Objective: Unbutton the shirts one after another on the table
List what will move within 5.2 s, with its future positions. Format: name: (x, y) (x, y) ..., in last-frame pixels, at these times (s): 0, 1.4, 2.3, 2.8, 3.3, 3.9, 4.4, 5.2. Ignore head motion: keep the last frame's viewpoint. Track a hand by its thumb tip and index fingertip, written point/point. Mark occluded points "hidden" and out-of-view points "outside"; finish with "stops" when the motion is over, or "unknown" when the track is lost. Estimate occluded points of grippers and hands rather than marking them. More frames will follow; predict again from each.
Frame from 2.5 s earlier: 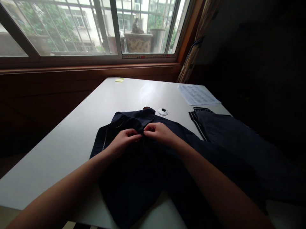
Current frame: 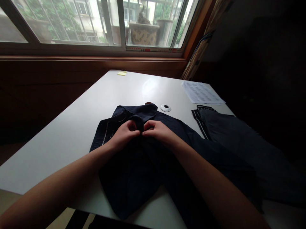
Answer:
navy button-up shirt: (158, 155) (158, 155) (158, 156) (158, 155) (158, 155) (159, 154) (159, 154) (159, 161)
left hand: (140, 132)/(138, 128) (141, 131)/(138, 128) (140, 131)/(137, 129) (142, 128)/(138, 127) (144, 130)/(140, 131) (140, 130)/(138, 131) (145, 133)/(141, 131) (147, 144)/(148, 142)
right hand: (143, 135)/(144, 131) (142, 134)/(143, 135) (142, 133)/(142, 135) (144, 130)/(143, 131) (145, 127)/(146, 128) (155, 115)/(156, 117) (155, 115)/(156, 118) (155, 142)/(158, 144)

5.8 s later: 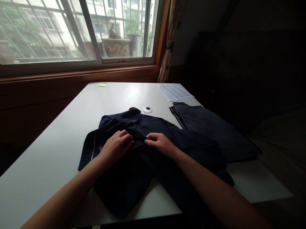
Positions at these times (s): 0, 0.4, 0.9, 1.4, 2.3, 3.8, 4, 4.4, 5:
left hand: (133, 142)/(134, 142) (141, 144)/(141, 147) (140, 142)/(138, 146) (139, 147)/(138, 145) (140, 144)/(138, 147) (138, 144)/(136, 146) (138, 144)/(136, 146) (139, 143)/(137, 145) (137, 144)/(132, 140)
right hand: (145, 142)/(145, 143) (143, 143)/(142, 143) (142, 144)/(141, 144) stops

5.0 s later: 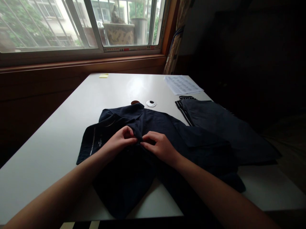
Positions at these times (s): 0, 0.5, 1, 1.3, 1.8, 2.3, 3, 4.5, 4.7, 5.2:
left hand: (138, 140)/(133, 136) (139, 139)/(140, 138) (140, 142)/(140, 138) (140, 141)/(141, 138) (140, 140)/(140, 137) (141, 142)/(141, 137) (139, 143)/(140, 141) (137, 149)/(138, 149) (138, 147)/(144, 145) (138, 146)/(137, 150)
right hand: (142, 143)/(141, 143) (143, 142)/(142, 141) (144, 141)/(145, 138) (146, 142)/(140, 140) (145, 145)/(142, 138) (147, 141)/(143, 139) (147, 142)/(143, 141) (164, 121)/(161, 119) (163, 122)/(160, 121) (153, 151)/(153, 145)

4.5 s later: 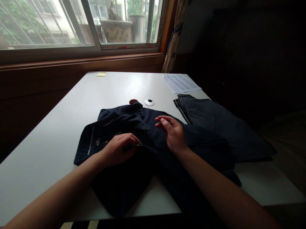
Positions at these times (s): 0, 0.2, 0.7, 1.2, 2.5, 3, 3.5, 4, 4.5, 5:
left hand: (135, 148)/(137, 148) (136, 146)/(142, 144) (136, 144)/(136, 149) (134, 148)/(135, 152) (136, 137)/(136, 136) (136, 136)/(139, 134) (137, 138)/(139, 135) (136, 137)/(137, 136) (137, 138)/(135, 140) (136, 137)/(135, 137)
right hand: (162, 119)/(159, 118) (161, 120)/(158, 119) (151, 149)/(152, 144) (156, 139)/(157, 141) (136, 130)/(135, 129) (140, 134)/(139, 135) (142, 133)/(142, 136) (142, 136)/(143, 130) (144, 136)/(146, 131) (145, 135)/(147, 132)

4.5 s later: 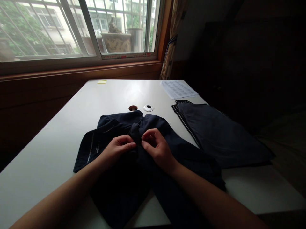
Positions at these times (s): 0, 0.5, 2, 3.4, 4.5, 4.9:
left hand: (136, 145)/(134, 146) (136, 143)/(134, 143) (137, 144)/(136, 140) (135, 143)/(134, 138) (133, 142)/(134, 139) (137, 147)/(137, 141)
right hand: (143, 143)/(145, 137) (144, 141)/(146, 138) (140, 144)/(142, 145) (145, 138)/(149, 142) (166, 122)/(166, 125) (166, 122)/(166, 126)

